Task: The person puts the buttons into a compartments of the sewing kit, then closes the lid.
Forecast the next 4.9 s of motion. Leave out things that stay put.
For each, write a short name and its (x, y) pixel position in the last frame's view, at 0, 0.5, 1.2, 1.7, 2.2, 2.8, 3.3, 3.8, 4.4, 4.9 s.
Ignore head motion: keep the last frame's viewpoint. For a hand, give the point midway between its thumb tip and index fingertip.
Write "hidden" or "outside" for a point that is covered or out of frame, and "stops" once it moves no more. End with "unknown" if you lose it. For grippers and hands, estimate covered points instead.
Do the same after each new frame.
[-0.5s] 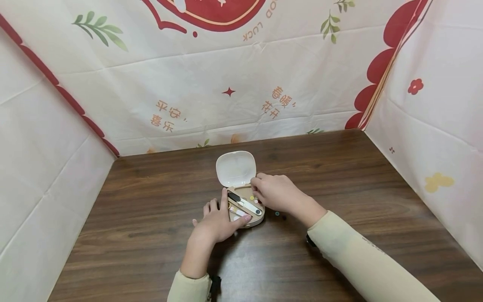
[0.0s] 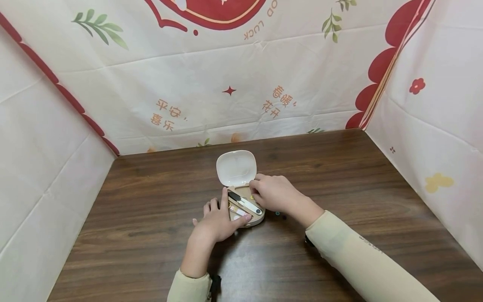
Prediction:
right hand: (263, 195) (266, 191) (292, 204) (309, 208) (307, 209) (310, 208) (309, 209) (302, 204) (271, 189) (260, 190)

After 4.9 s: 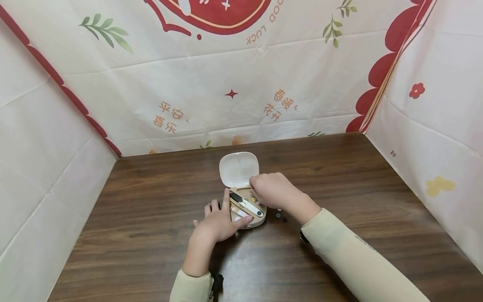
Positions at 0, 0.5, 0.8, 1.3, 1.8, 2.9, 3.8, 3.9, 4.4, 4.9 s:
right hand: (261, 192) (260, 196) (264, 195) (301, 209) (308, 216) (308, 220) (269, 194) (266, 194) (263, 192) (264, 191)

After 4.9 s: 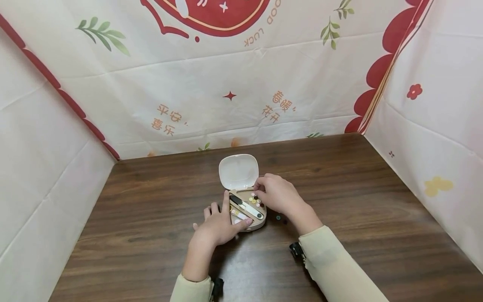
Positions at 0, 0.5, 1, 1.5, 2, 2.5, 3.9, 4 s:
right hand: (263, 193) (279, 199) (301, 207) (306, 210) (308, 212) (309, 213) (302, 203) (299, 201)

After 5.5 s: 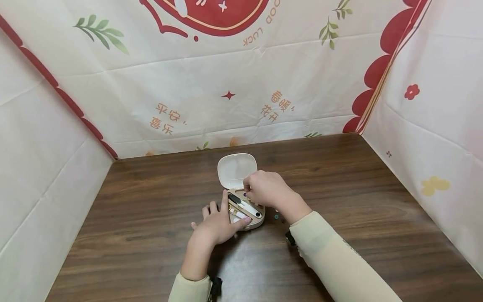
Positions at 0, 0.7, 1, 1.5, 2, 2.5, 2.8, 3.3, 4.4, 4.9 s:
right hand: (258, 194) (278, 195) (285, 202) (288, 207) (292, 206) (289, 208) (289, 206) (268, 190) (249, 193) (248, 192)

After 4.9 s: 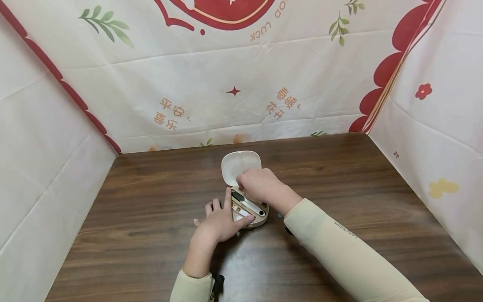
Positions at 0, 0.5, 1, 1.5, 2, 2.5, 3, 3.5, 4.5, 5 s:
right hand: (252, 190) (253, 190) (256, 189) (256, 189) (257, 190) (258, 192) (260, 191) (287, 202) (300, 221) (300, 217)

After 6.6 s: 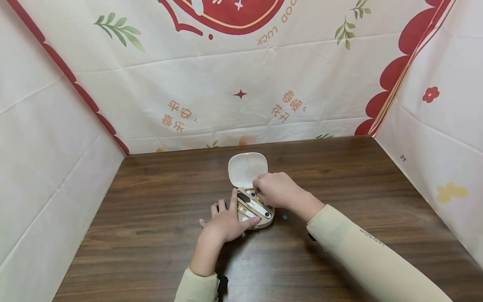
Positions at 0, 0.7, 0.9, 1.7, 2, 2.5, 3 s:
right hand: (266, 194) (274, 193) (281, 196) (296, 217) stops

